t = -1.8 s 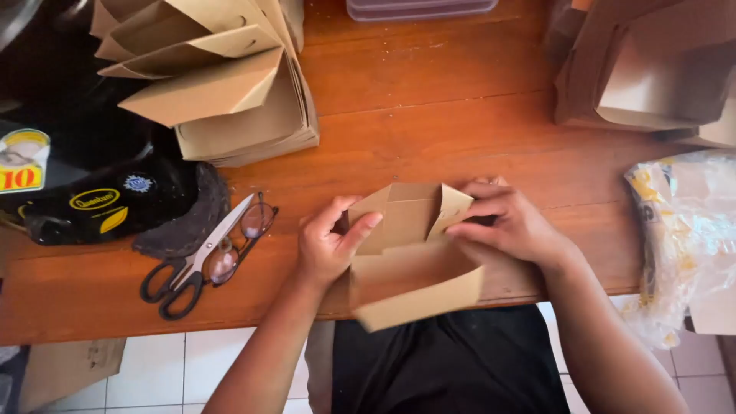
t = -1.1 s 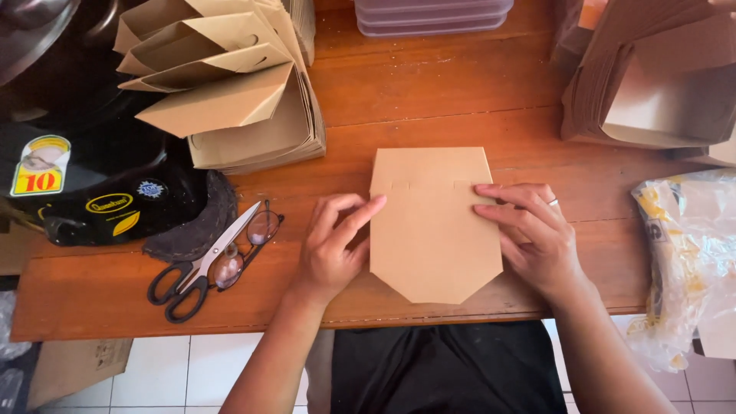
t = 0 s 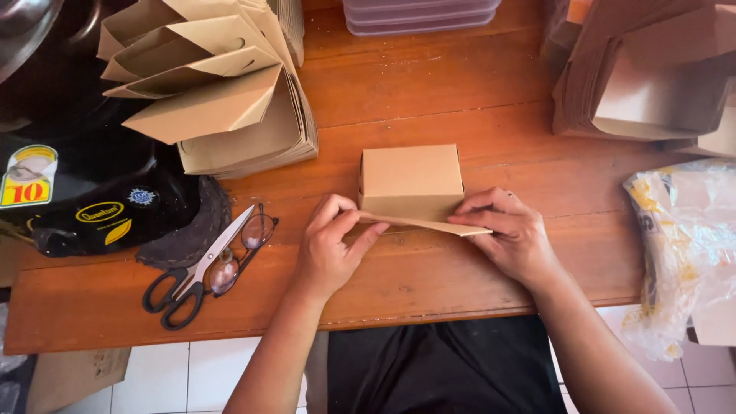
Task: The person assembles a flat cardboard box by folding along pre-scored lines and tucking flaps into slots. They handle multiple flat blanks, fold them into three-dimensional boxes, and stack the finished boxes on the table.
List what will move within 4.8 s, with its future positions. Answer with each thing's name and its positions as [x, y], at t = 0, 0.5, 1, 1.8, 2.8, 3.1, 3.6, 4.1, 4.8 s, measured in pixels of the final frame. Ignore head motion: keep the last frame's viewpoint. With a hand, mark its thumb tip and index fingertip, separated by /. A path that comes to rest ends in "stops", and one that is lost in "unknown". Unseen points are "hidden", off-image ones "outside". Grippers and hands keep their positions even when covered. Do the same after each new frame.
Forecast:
folded brown cardboard box with lid: [414, 193] [546, 279] [611, 213] outside outside outside outside outside outside
left hand: [382, 225]/[372, 222] [467, 269]/[470, 229] [551, 211]/[528, 202] [728, 163]/outside outside outside outside/[731, 137] outside outside
right hand: [455, 228]/[452, 222] [620, 290]/[600, 267] [679, 268]/[691, 237] outside outside outside outside outside outside

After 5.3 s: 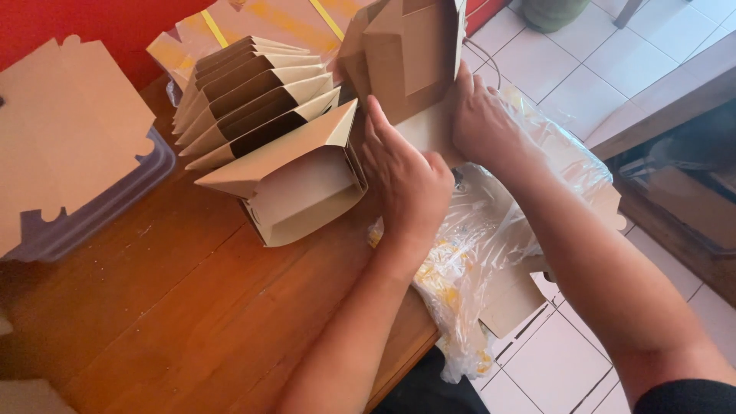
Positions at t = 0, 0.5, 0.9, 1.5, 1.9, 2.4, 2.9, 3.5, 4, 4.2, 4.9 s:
folded brown cardboard box with lid: [412, 90] [409, 86] [409, 84] [415, 88] [411, 85] [421, 119] stops
flat die-cut cardboard box blank: hidden hidden hidden hidden hidden hidden [517, 224] [517, 224] [522, 242] [550, 270] [604, 380]
left hand: [416, 155]/[369, 102] [416, 138]/[354, 94] [395, 136]/[358, 100] [411, 160]/[388, 109] [418, 178]/[423, 158] [465, 209]/[459, 174] [521, 333]/[536, 291] [551, 325]/[530, 330] [526, 358]/[499, 319] [507, 362]/[498, 314] outside
right hand: [465, 104]/[459, 60] [464, 106]/[456, 57] [467, 112]/[468, 55] [473, 115]/[461, 81] [467, 110]/[459, 82] [502, 126]/[497, 105] [575, 286]/[574, 265] [562, 293]/[551, 268] [583, 292]/[576, 284] [632, 293]/[622, 285] outside

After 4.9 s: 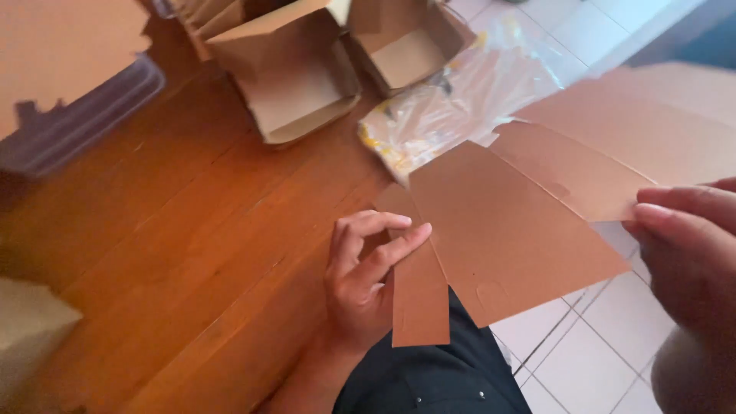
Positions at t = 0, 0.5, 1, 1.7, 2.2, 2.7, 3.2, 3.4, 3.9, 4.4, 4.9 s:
flat die-cut cardboard box blank: [563, 195] [276, 281] [232, 287] [247, 283] [250, 280] [246, 282] [243, 278] [247, 274] [254, 272] [240, 279] [240, 276]
left hand: [420, 246]/[424, 228] [170, 399]/[192, 358] outside/[160, 409] [214, 387]/[168, 395] [196, 396]/[163, 373] [215, 391]/[219, 381] [223, 378]/[209, 361] [220, 372]/[201, 354] [279, 366]/[237, 351] [240, 354]/[223, 329] [244, 354]/[239, 355]
right hand: [636, 220]/[648, 223] [317, 338]/[294, 332] [272, 345]/[270, 342] [220, 398]/[199, 399] [271, 390]/[219, 364] [261, 367]/[247, 356] [243, 349]/[240, 340] [244, 346]/[232, 309] [249, 346]/[223, 318] [291, 350]/[243, 295] [264, 328]/[256, 322]

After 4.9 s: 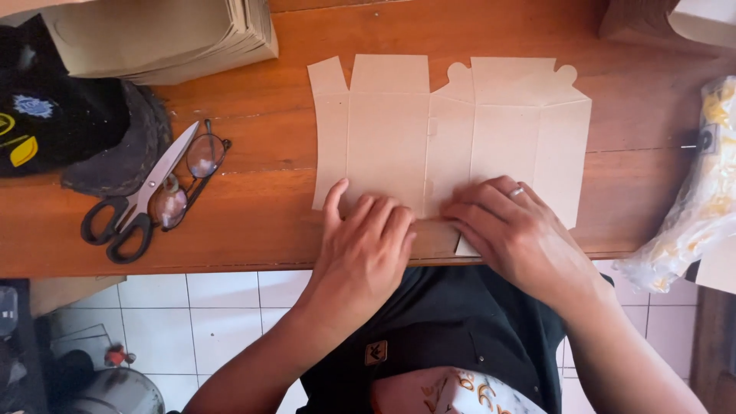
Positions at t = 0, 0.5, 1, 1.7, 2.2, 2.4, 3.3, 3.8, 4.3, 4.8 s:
left hand: [409, 230]/[407, 229] [436, 223]/[445, 207] [476, 236]/[475, 196] [456, 234]/[468, 225] [481, 204]/[487, 173] [494, 217]/[497, 202] [487, 224]/[505, 223] [507, 247]/[508, 232] [498, 243]/[509, 221] [492, 241]/[500, 232]
right hand: [452, 226]/[442, 211] [447, 209]/[481, 166] [466, 223]/[470, 175] [519, 256]/[505, 219] [517, 206]/[534, 161] [514, 205]/[550, 137] [555, 240]/[554, 223] [548, 213]/[544, 207] [537, 209]/[584, 189] [576, 222]/[575, 180]

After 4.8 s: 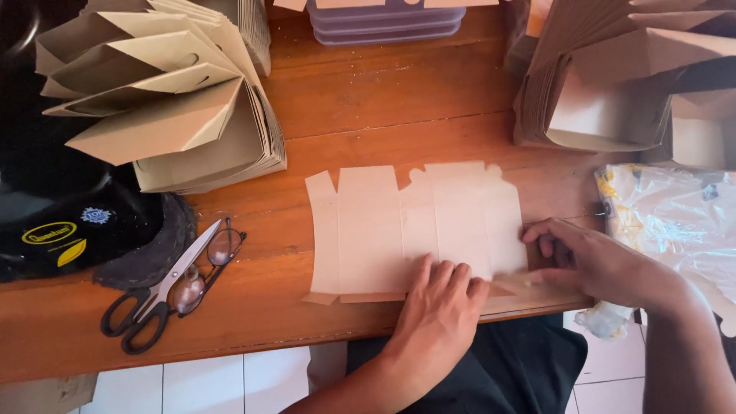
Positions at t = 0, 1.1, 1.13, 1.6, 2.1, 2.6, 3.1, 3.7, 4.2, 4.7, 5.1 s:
flat die-cut cardboard box blank: [416, 235] [412, 244] stops
left hand: [467, 299]/[473, 291] [474, 293]/[460, 290] [474, 293]/[460, 289] [473, 290]/[458, 290] [465, 286]/[460, 273] [492, 270]/[495, 238] [502, 286]/[496, 239] [502, 290]/[488, 222] [500, 288]/[479, 221] [497, 287]/[481, 219] [503, 287]/[471, 216]
right hand: [534, 280]/[526, 247] [493, 228]/[513, 193] [494, 226]/[509, 191] [501, 209]/[489, 185] [498, 209]/[491, 210] [500, 221]/[493, 216] [506, 242]/[498, 223] [506, 232]/[502, 211] [507, 209]/[491, 193] [508, 210]/[495, 185] [489, 217]/[477, 209]

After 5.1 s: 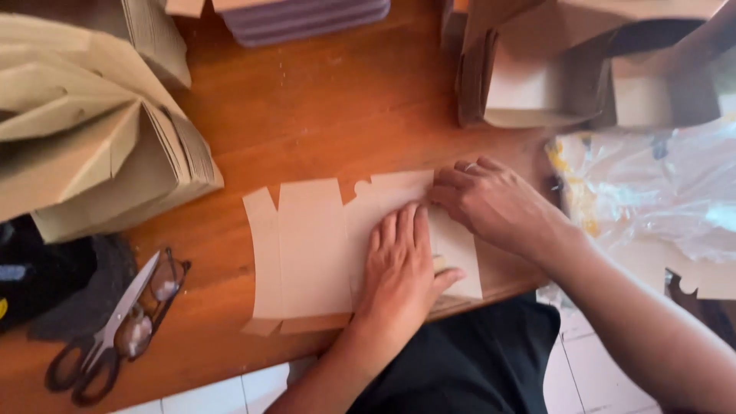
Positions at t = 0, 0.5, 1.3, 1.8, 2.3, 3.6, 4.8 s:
left hand: [464, 276]/[421, 209] [463, 271]/[437, 210] [407, 291]/[376, 219] [407, 285]/[369, 207] [409, 285]/[385, 212] [379, 266]/[370, 205] [326, 243]/[294, 179]
right hand: [440, 207]/[429, 199] [466, 243]/[455, 203] [419, 204]/[423, 172] [421, 218]/[423, 220] [415, 244]/[412, 212] [392, 253]/[399, 228] [359, 256]/[361, 214]

